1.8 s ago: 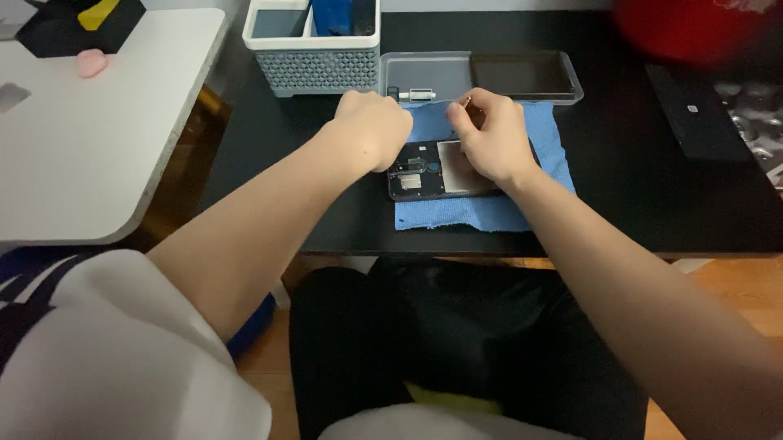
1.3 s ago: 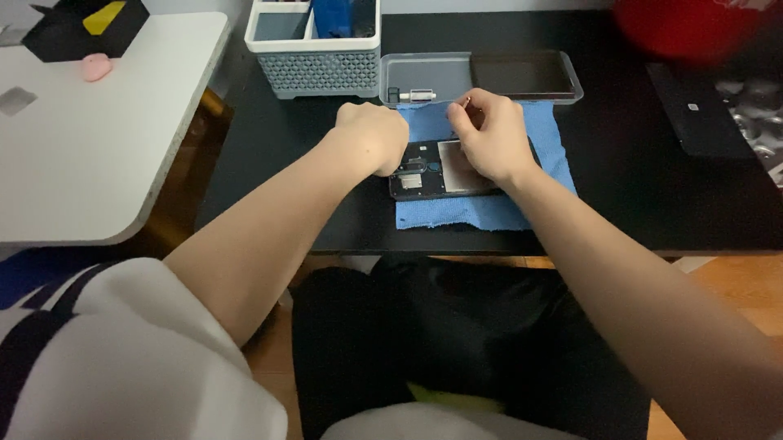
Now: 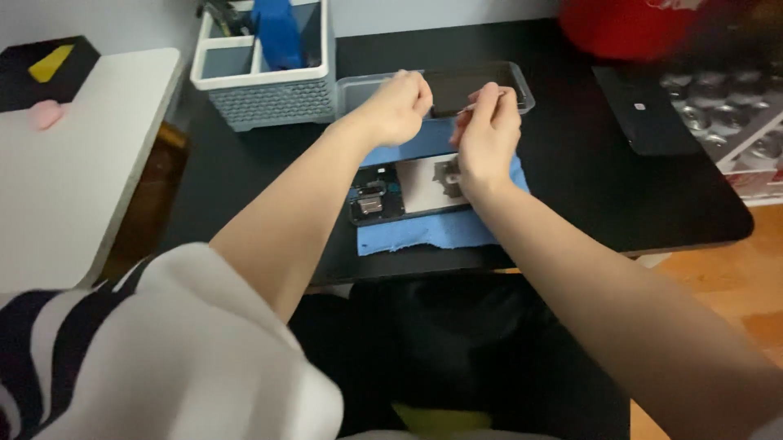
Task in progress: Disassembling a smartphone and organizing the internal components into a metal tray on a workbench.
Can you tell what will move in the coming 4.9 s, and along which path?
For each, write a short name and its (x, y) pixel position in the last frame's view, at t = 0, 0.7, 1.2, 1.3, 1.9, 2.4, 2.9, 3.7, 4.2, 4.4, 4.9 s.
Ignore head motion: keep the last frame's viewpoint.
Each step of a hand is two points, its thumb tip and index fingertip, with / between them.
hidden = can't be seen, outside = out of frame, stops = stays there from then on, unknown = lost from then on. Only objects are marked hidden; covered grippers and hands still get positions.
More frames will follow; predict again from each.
small metal precision screwdriver: (477, 104) (468, 104) (464, 105) (462, 104) (363, 141) (357, 150) (351, 160) (349, 159) (345, 168) (347, 167) (340, 166)
left hand: (404, 103)/(408, 118) (424, 99)/(437, 114) (424, 95)/(437, 116) (432, 90)/(438, 108) (325, 170)/(339, 172) (335, 177)/(339, 172) (334, 180)/(338, 175) (333, 180)/(338, 176) (330, 184)/(337, 176) (330, 187)/(338, 174) (344, 188)/(339, 167)
right hand: (491, 88)/(474, 105) (474, 86)/(459, 105) (471, 86)/(454, 109) (468, 86)/(453, 109) (349, 141)/(359, 160) (337, 155)/(361, 168) (335, 162)/(357, 174) (333, 159)/(355, 173) (333, 167)/(352, 179) (334, 170)/(351, 176) (331, 171)/(343, 181)

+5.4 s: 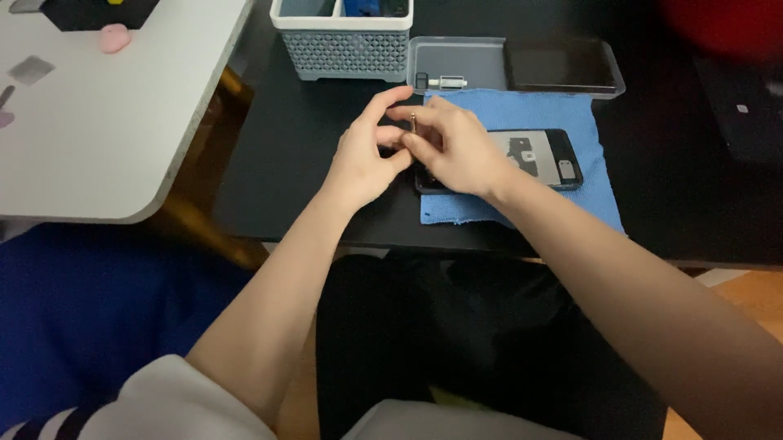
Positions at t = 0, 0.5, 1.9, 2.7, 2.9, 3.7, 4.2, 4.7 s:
left hand: (408, 155)/(410, 91) (413, 153)/(413, 101) (415, 146)/(411, 116) (408, 152)/(411, 109) (411, 150)/(413, 109) (409, 144)/(413, 113) (414, 141)/(413, 130) (415, 145)/(416, 119)
right hand: (410, 133)/(394, 111) (401, 121)/(408, 115) (411, 131)/(421, 127) (411, 132)/(404, 123) (403, 135)/(409, 112) (416, 127)/(408, 128) (408, 126)/(427, 130) (417, 135)/(420, 138)

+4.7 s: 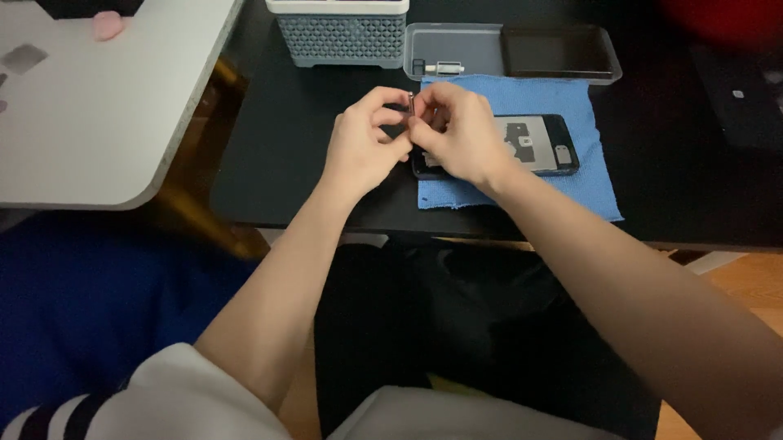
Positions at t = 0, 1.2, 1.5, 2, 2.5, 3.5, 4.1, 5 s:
left hand: (411, 133)/(412, 106) (406, 137)/(404, 96) (410, 134)/(407, 105) (363, 131)/(388, 100) (397, 129)/(403, 121) (386, 129)/(404, 121) (383, 129)/(401, 116) (401, 136)/(409, 130)
right hand: (413, 122)/(416, 125) (408, 117)/(416, 116) (403, 115)/(422, 113) (414, 113)/(427, 124) (406, 106)/(424, 126) (407, 126)/(406, 127) (400, 115)/(405, 111) (418, 109)/(411, 95)

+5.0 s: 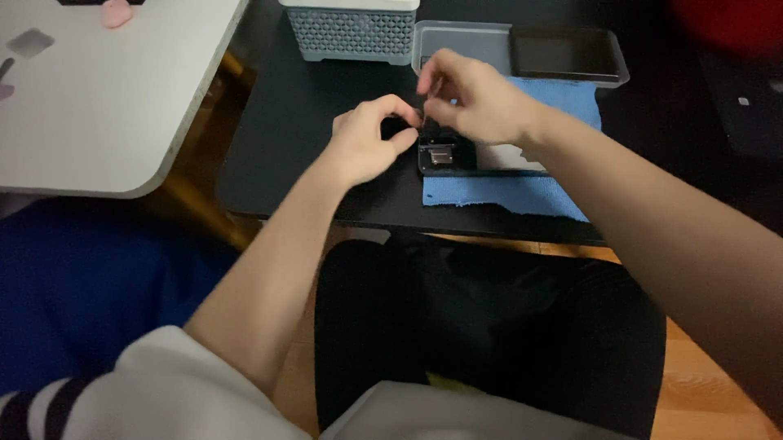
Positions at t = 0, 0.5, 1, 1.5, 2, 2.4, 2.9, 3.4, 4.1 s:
small metal precision screwdriver: (427, 108) (489, 102) (493, 105) (492, 103) (495, 98) (494, 97) (497, 94) (485, 86) (446, 105)
left hand: (411, 132)/(418, 127) (416, 128)/(419, 134) (411, 123)/(404, 130) (397, 150)/(418, 122) (467, 51)/(446, 68) (502, 58)/(523, 66) (513, 52)/(521, 71) (404, 111)/(411, 106) (405, 128)/(419, 120)
right hand: (429, 106)/(422, 92) (487, 106)/(488, 88) (483, 112)/(485, 98) (479, 110)/(481, 99) (478, 99)/(478, 108) (475, 101)/(489, 113) (478, 98)/(488, 113) (466, 81)/(488, 105) (426, 103)/(453, 120)

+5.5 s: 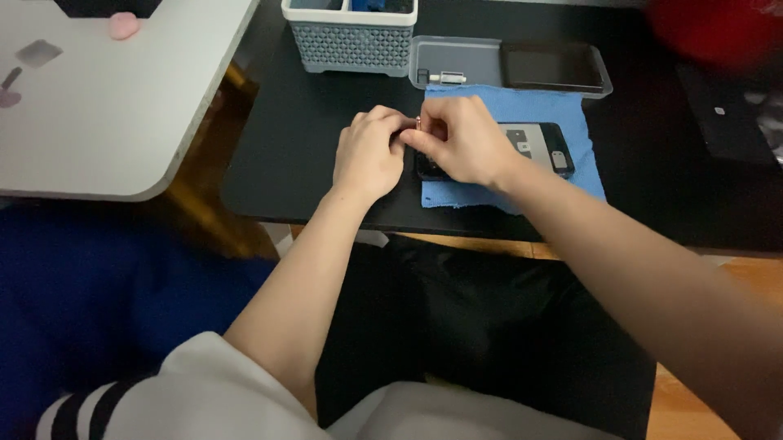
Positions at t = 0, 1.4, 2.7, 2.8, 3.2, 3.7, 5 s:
right hand: (407, 132)/(424, 142) (408, 131)/(419, 135) (417, 133)/(428, 135) (416, 136)/(428, 135) (414, 146)/(412, 145) (414, 133)/(418, 144) (422, 134)/(417, 145)

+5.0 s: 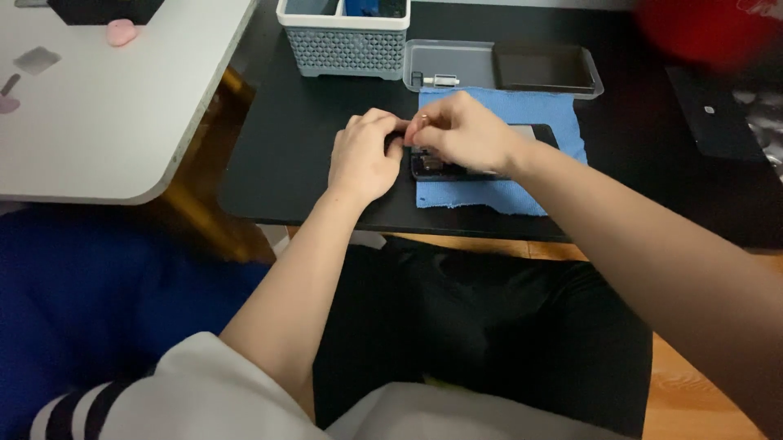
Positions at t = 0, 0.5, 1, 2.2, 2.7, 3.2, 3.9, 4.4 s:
small metal precision screwdriver: (425, 126) (418, 125) (423, 127) (430, 134) (500, 123) (506, 124) stops
left hand: (398, 140)/(406, 132) (398, 140)/(405, 132) (399, 140)/(406, 129) (399, 154)/(418, 158) (415, 152)/(415, 154) (407, 157)/(414, 147) (404, 160)/(400, 152) (405, 152)/(401, 158)
right hand: (417, 135)/(413, 147) (401, 121)/(410, 137) (418, 133)/(429, 134) (432, 144)/(424, 146) (485, 108)/(491, 135) (489, 111)/(492, 134) stops

